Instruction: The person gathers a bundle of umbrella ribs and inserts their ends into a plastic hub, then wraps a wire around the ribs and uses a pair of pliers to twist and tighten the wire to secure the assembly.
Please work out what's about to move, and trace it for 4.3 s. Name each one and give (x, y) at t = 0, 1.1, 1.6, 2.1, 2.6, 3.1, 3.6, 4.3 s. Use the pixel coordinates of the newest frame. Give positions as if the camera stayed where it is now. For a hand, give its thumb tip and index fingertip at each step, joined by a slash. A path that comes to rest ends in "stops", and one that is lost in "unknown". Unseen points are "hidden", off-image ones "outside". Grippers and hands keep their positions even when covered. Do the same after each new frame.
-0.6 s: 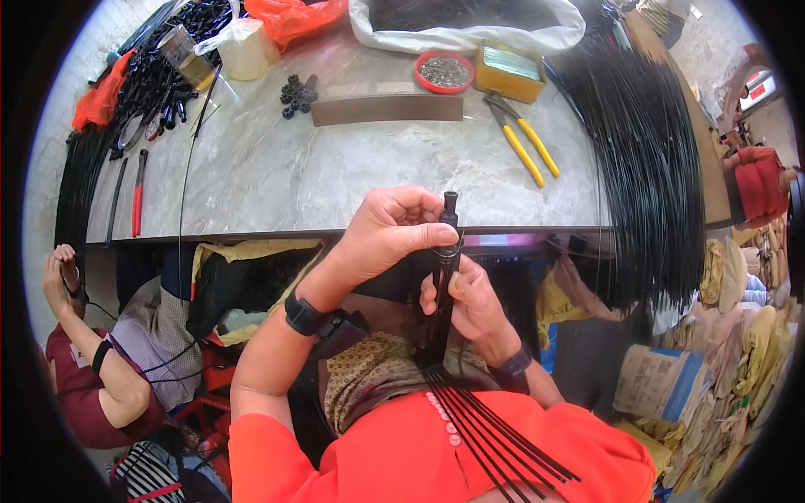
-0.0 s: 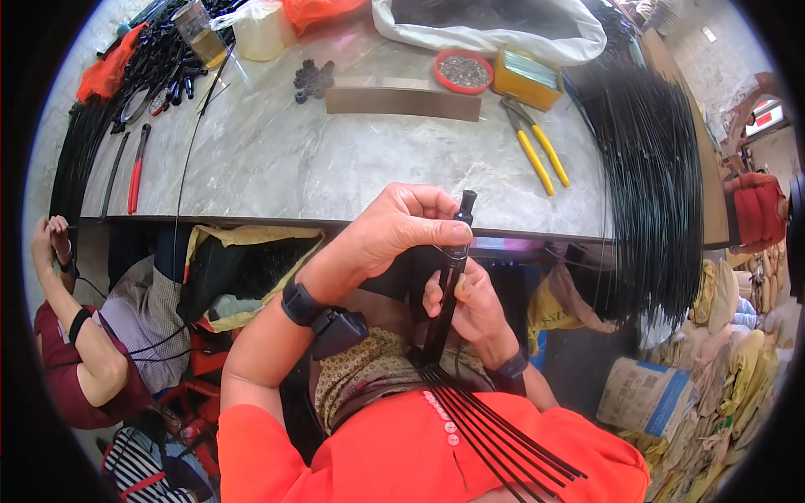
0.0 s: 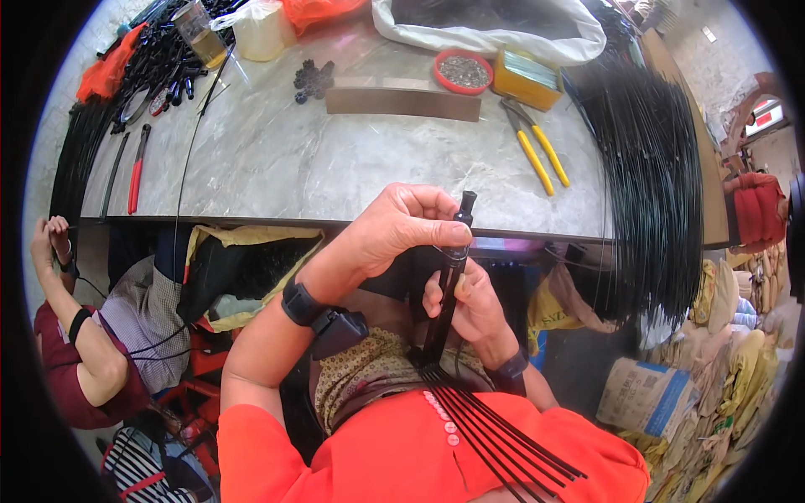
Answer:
left hand: (462, 233)/(461, 221) (469, 239)/(472, 233) (475, 230)/(470, 223) (449, 238)/(448, 229) (464, 238)/(460, 225) (477, 237)/(474, 230) (477, 239)/(477, 231) (476, 240)/(480, 233)
right hand: (467, 281)/(439, 260) (476, 283)/(449, 265) (477, 272)/(453, 259) (454, 273)/(436, 272) (466, 276)/(439, 266) (479, 280)/(449, 258) (482, 283)/(448, 259) (482, 281)/(454, 269)

